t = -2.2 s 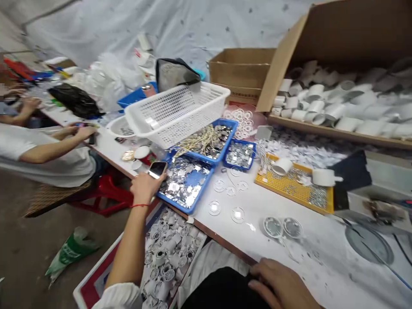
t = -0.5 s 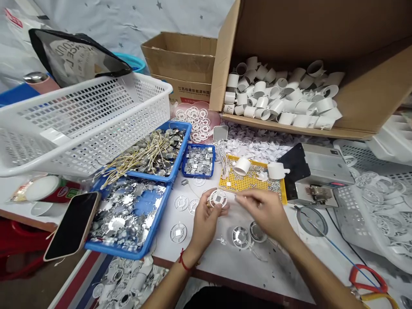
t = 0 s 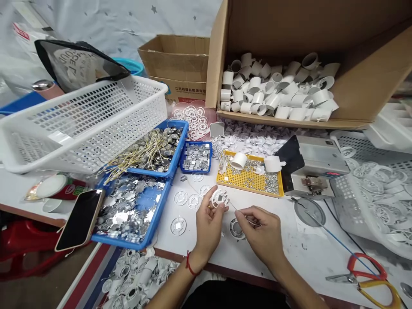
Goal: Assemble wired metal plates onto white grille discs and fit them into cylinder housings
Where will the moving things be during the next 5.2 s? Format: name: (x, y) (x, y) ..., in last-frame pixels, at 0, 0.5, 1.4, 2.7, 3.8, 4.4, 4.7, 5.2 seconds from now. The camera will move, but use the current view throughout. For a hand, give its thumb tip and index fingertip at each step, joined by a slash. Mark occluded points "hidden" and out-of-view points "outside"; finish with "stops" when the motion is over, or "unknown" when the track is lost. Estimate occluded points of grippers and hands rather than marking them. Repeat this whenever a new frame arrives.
white grille disc: (220, 199) (219, 204) (227, 215) (223, 221) (239, 216) (236, 223) (232, 221) (230, 221)
wired metal plate: (233, 207) (232, 208) (231, 222) (230, 222) (246, 225) (244, 226) (241, 225) (237, 224)
left hand: (224, 202)/(215, 186) (220, 209)/(219, 191) (225, 222)/(231, 211) (234, 229)/(233, 213) (245, 223)/(242, 207) (241, 230)/(238, 212) (236, 228)/(234, 211) (234, 227)/(232, 210)
right hand: (238, 212)/(237, 219) (244, 214)/(242, 219) (237, 219)/(238, 224) (252, 218)/(243, 202) (247, 226)/(248, 228) (252, 229)/(250, 229) (252, 228)/(250, 228) (250, 229)/(248, 232)

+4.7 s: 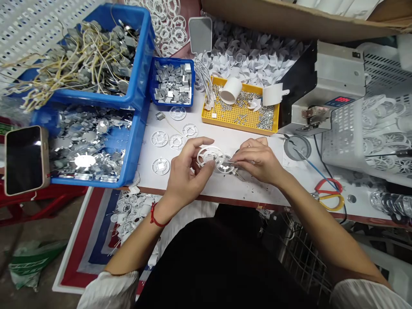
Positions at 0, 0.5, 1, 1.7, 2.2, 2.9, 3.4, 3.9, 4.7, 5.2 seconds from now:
white grille disc: (210, 157) (209, 158) (216, 156) (221, 162) (225, 168) (224, 172) (223, 179) (225, 180) hidden hidden
wired metal plate: (220, 160) (216, 160) (222, 159) (227, 165) (229, 168) (225, 169) hidden hidden hidden hidden
white cylinder housing: (224, 166) (224, 166) (224, 166) (224, 166) (225, 171) (222, 175) (223, 182) (224, 182) hidden hidden
left hand: (214, 161)/(212, 143) (212, 162)/(211, 144) (221, 159)/(221, 141) (226, 165)/(226, 148) (231, 178)/(230, 152) (223, 177)/(222, 160) (90, 154)/(53, 132) (27, 159)/outside (202, 136)/(199, 127) (209, 101)/(211, 100)
right hand: (232, 163)/(230, 164) (230, 165)/(228, 168) (239, 173)/(238, 168) (241, 173)/(242, 168) (248, 186)/(247, 172) (221, 173)/(227, 160) (220, 180)/(226, 178) (221, 183)/(225, 176) (193, 90)/(200, 102) (202, 78)/(208, 83)

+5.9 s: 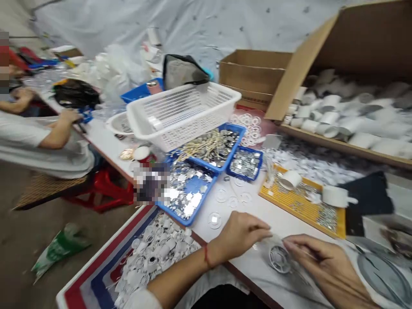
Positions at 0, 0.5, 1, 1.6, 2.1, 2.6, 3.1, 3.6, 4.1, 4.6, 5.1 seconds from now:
white grille disc: (214, 221) (220, 215) (225, 209) (228, 222) (262, 228) (265, 228) (274, 234) (298, 254) (295, 287) (310, 215) (298, 206)
wired metal plate: (274, 239) (310, 262) (287, 249) (263, 237) (290, 245) (292, 243) (311, 272) (336, 271) (332, 293) (332, 225) (312, 213)
left hand: (277, 236)/(275, 234) (251, 200)/(247, 189) (234, 201)/(234, 199) (237, 223)/(232, 218) (277, 228)/(267, 214) (274, 235)/(272, 215) (286, 235)/(287, 228) (315, 262)/(322, 238) (333, 289)/(342, 285) (344, 234)/(345, 216) (324, 221)/(322, 203)
right hand: (283, 246)/(282, 247) (334, 276)/(330, 285) (340, 230)/(326, 230) (274, 249)/(268, 247) (304, 253)/(302, 256) (306, 251)/(304, 256) (316, 265)/(297, 258) (346, 266)/(336, 257) (352, 291)/(356, 262) (355, 250)/(337, 241) (318, 233)/(316, 236)

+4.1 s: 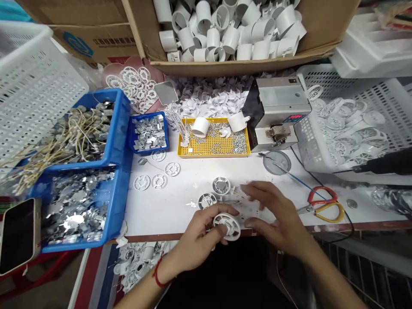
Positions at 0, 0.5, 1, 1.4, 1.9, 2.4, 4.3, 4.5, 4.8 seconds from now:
white grille disc: (227, 227) (211, 171) (203, 167) (200, 172) (208, 181) (226, 182) (229, 174) (237, 171) (237, 171)
wired metal plate: (229, 227) (215, 171) (206, 167) (203, 172) (211, 183) (227, 185) hidden hidden hidden
white cylinder housing: (221, 186) (221, 186) (221, 186) (221, 186) (221, 186) (221, 186) (228, 178) (236, 175) (236, 174)
orange electric screwdriver: (389, 165) (389, 165) (389, 165) (389, 165) (389, 165) (389, 165) hidden outside (384, 68)
left hand: (228, 224)/(237, 214) (218, 177)/(216, 158) (210, 171)/(204, 154) (207, 176)/(201, 158) (213, 184)/(206, 173) (229, 186)/(225, 174) (234, 183)/(229, 166) (241, 179)/(239, 167) (241, 178)/(237, 168)
right hand: (237, 218)/(235, 193) (236, 180)/(229, 179) (220, 179)/(221, 181) (221, 181)/(221, 184) (226, 189)/(223, 186) (236, 193)/(234, 185) unknown

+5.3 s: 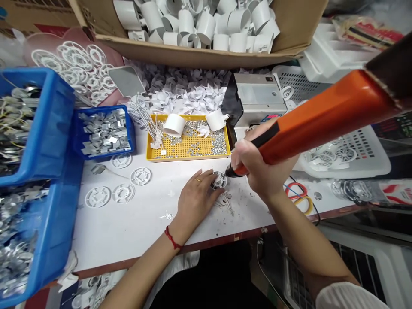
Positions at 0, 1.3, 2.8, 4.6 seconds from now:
orange electric screwdriver: (312, 124) (291, 144) (300, 142) (233, 154)
left hand: (223, 187)/(219, 176) (219, 186)/(220, 179) (200, 194)/(195, 181) (197, 194)/(196, 184)
right hand: (234, 138)/(251, 146) (216, 164)/(242, 164) (239, 151)/(256, 154) (163, 181)/(188, 184)

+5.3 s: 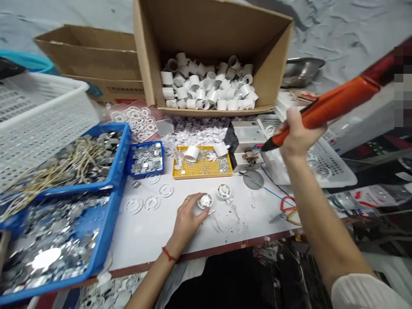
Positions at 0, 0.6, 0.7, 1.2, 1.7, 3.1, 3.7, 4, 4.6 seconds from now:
orange electric screwdriver: (325, 110) (392, 109) (392, 109) (392, 109) (392, 109) (392, 109) (392, 109) (392, 109) hidden
thin blue brush: (270, 191) (270, 191) (275, 187) (281, 182) (276, 184) (210, 194) (188, 179) (184, 178) (211, 183)
left hand: (206, 205)/(205, 195) (209, 204)/(209, 199) (209, 204)/(209, 199) (210, 204)/(210, 201) (209, 205)/(210, 200) (214, 209)/(202, 196) stops
right hand: (281, 113)/(287, 124) (276, 200)/(280, 190) (276, 197)/(277, 190) (278, 193)/(272, 191) (278, 194)/(272, 195) (219, 208)/(217, 213) (190, 188)/(203, 192) (185, 186)/(199, 190) (249, 198)/(241, 198)

